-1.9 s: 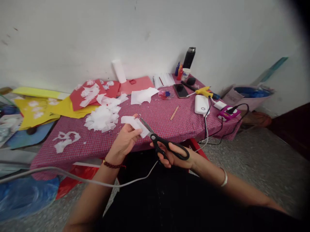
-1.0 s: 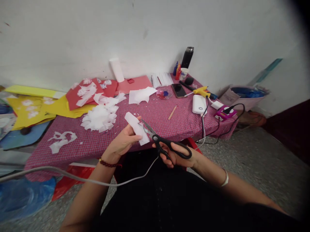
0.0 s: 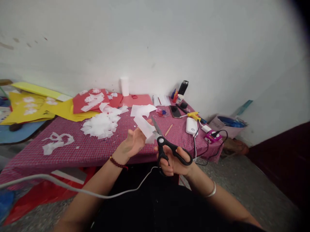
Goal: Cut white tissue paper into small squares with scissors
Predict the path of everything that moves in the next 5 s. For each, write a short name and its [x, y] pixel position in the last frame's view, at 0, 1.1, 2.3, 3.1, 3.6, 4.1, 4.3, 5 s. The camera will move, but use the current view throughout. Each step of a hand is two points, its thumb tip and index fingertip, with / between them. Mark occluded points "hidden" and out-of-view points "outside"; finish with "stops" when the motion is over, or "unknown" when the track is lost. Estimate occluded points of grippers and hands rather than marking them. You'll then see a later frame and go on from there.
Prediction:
black-handled scissors: [164, 144] [166, 145] [172, 145] [173, 148] [174, 149] [172, 150] [173, 149] [165, 147]
narrow white tissue strip: [145, 128] [151, 131] [156, 129] [155, 128] [156, 130] [154, 133] [153, 132] [151, 136]
left hand: [134, 129]/[152, 124] [152, 125]/[150, 126] [150, 125]/[145, 130] [151, 124]/[141, 120] [143, 119]/[146, 122] [151, 123]/[146, 117] [152, 126]/[146, 108] [151, 130]/[145, 116]
right hand: [178, 147]/[158, 151] [180, 148]/[157, 150] [187, 153]/[165, 151] [189, 155]/[164, 154] [191, 156]/[167, 157] [190, 157]/[165, 157] [190, 158]/[165, 158] [178, 156]/[160, 154]

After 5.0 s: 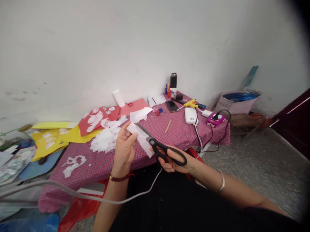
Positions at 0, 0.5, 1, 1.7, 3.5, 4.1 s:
black-handled scissors: [156, 145] [156, 146] [156, 142] [149, 135] [151, 130] [165, 125]
narrow white tissue strip: [142, 139] [141, 141] [147, 143] hidden hidden [104, 124]
rectangular white tissue sheet: [138, 116] [138, 116] [138, 116] [138, 116] [115, 112] [147, 138]
left hand: [140, 134]/[132, 122] [142, 135]/[135, 124] [146, 138]/[145, 134] [100, 121]/[96, 122] [113, 111]/[114, 111] [153, 143]/[156, 143]
right hand: [168, 151]/[155, 153] [169, 148]/[152, 152] [166, 147]/[157, 151] [152, 142]/[150, 142] [158, 134]/[153, 129] [167, 138]/[159, 128]

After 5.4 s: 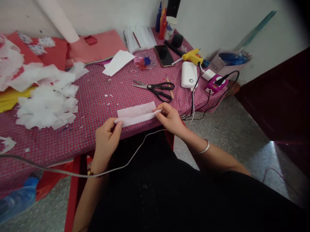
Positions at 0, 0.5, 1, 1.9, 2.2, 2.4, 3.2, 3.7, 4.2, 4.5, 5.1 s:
rectangular white tissue sheet: [138, 114] [138, 113] [127, 95] [130, 133] [130, 131] [123, 119] [121, 114] [117, 124] [118, 121] [114, 123] [113, 122]
left hand: [121, 123]/[122, 125] [117, 112]/[114, 106] [100, 82]/[76, 47] [102, 115]/[107, 108] [100, 112]/[108, 110] [87, 111]/[108, 112] [106, 115]/[105, 108] [118, 145]/[102, 126] [111, 142]/[117, 134] [105, 143]/[108, 138] [100, 141]/[102, 137]
right hand: [155, 113]/[156, 114] [156, 109]/[154, 98] [158, 60]/[147, 63] [134, 105]/[128, 103] [133, 115]/[122, 106] [125, 99]/[116, 89] [144, 90]/[142, 87] [144, 147]/[137, 142] [142, 141]/[135, 134] [148, 122]/[140, 116] [138, 120]/[139, 122]

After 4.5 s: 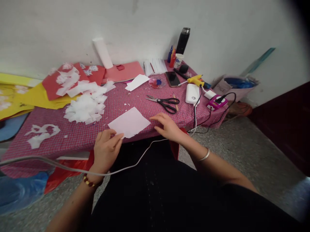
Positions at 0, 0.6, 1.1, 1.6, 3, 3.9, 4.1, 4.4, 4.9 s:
rectangular white tissue sheet: [129, 123] [128, 123] [131, 118] [136, 122] [136, 123] [136, 123] [132, 122] [131, 122] [135, 124]
left hand: [121, 137]/[123, 135] [116, 136]/[118, 133] [118, 118]/[117, 122] [122, 130]/[121, 127] [101, 124]/[105, 124] [133, 139]/[133, 128] [134, 141]/[136, 131] [136, 143]/[138, 132] [135, 144]/[139, 131]
right hand: [156, 126]/[150, 120] [148, 124]/[148, 126] [148, 123]/[149, 126] [153, 124]/[155, 127] [156, 128]/[158, 130] [153, 124]/[152, 122] [133, 129]/[129, 117] [135, 128]/[132, 120] [140, 114]/[139, 113]

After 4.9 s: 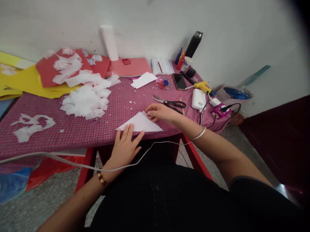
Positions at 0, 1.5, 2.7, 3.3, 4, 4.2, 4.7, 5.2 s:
rectangular white tissue sheet: [140, 124] [147, 109] [146, 124] [144, 123] [143, 123] [144, 123] [147, 123] [144, 123]
left hand: [138, 145]/[143, 132] [137, 98]/[133, 98] [140, 137]/[142, 134] [131, 122]/[130, 116] [132, 121]/[134, 116] [131, 122]/[134, 118] [134, 126]/[134, 128] [136, 124]/[136, 113]
right hand: [146, 114]/[146, 113] [163, 101]/[159, 91] [158, 130]/[157, 131] [159, 122]/[159, 110] [159, 123]/[155, 119] [158, 122]/[152, 113] [158, 122]/[150, 112] [155, 123]/[150, 110]

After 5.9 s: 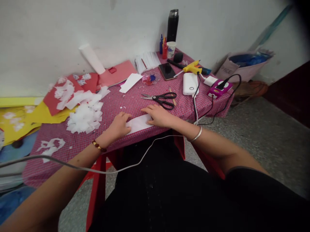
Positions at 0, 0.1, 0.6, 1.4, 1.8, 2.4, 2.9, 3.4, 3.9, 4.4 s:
black-handled scissors: [158, 99] [158, 99] [158, 99] [158, 99] [158, 99] [158, 98] [160, 99] [146, 111] [136, 128] [135, 129]
rectangular white tissue sheet: [139, 124] [138, 124] [139, 124] [134, 136] [136, 130] [107, 118] [96, 115] [89, 119] [93, 119] [97, 121]
left hand: [129, 126]/[132, 121] [129, 127]/[131, 120] [128, 127]/[128, 126] [139, 134]/[139, 130] [141, 131]/[141, 126] [106, 118]/[105, 113] [92, 118]/[86, 115] [93, 120]/[85, 120] [97, 121]/[88, 121] [96, 119]/[93, 119]
right hand: [147, 122]/[141, 111] [147, 122]/[141, 111] [147, 122]/[140, 107] [134, 121]/[132, 118] [135, 111]/[138, 118] [167, 104]/[160, 97] [167, 102]/[158, 96] [149, 122]/[141, 113] [145, 136]/[132, 133] [146, 136]/[132, 134]

